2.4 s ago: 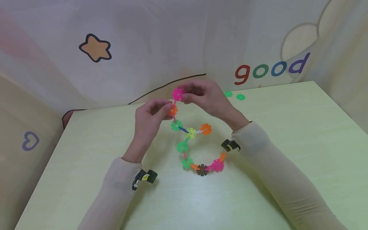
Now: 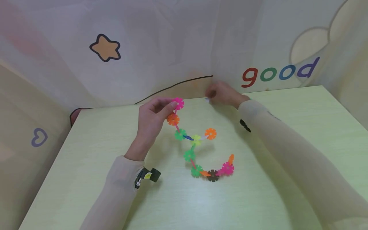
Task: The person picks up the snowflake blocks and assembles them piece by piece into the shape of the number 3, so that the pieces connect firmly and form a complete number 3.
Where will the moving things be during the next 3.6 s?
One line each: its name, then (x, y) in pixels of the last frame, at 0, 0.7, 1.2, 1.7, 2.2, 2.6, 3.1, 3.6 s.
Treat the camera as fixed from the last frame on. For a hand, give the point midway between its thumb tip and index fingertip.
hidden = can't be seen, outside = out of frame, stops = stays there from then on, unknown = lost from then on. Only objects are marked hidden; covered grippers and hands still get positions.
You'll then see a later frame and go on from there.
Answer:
white snowflake block: (208, 99) (206, 103) (194, 95) (189, 99) (187, 101) (187, 103) (185, 103) (183, 102)
right hand: (208, 101) (207, 105) (199, 97) (194, 100) (193, 103) (192, 104) (190, 104) (200, 95)

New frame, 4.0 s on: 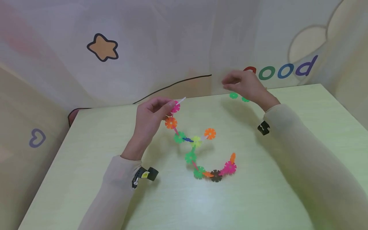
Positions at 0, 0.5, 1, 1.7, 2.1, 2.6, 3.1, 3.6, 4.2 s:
green snowflake block: (233, 95) (233, 95) (233, 95) (215, 90) (201, 89) (195, 92) (193, 92) (192, 94) (191, 95)
right hand: (223, 88) (230, 95) (231, 101) (216, 91) (205, 89) (199, 92) (197, 93) stops

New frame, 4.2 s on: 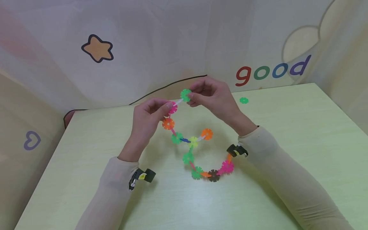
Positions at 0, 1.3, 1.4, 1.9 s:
multicolored snowflake block assembly: (193, 142) (196, 142) (198, 143) (201, 144)
white snowflake block: (178, 102) (176, 105) (175, 107) (173, 113)
green snowflake block: (186, 95) (182, 98) (180, 99) (177, 105)
right hand: (191, 95) (187, 99) (185, 100) (183, 103)

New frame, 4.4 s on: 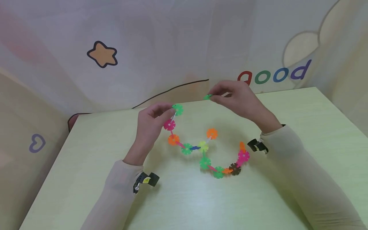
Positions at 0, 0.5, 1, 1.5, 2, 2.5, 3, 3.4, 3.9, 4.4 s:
green snowflake block: (208, 97) (190, 106) (188, 107) (187, 108) stops
right hand: (211, 100) (195, 107) (193, 109) (192, 110) stops

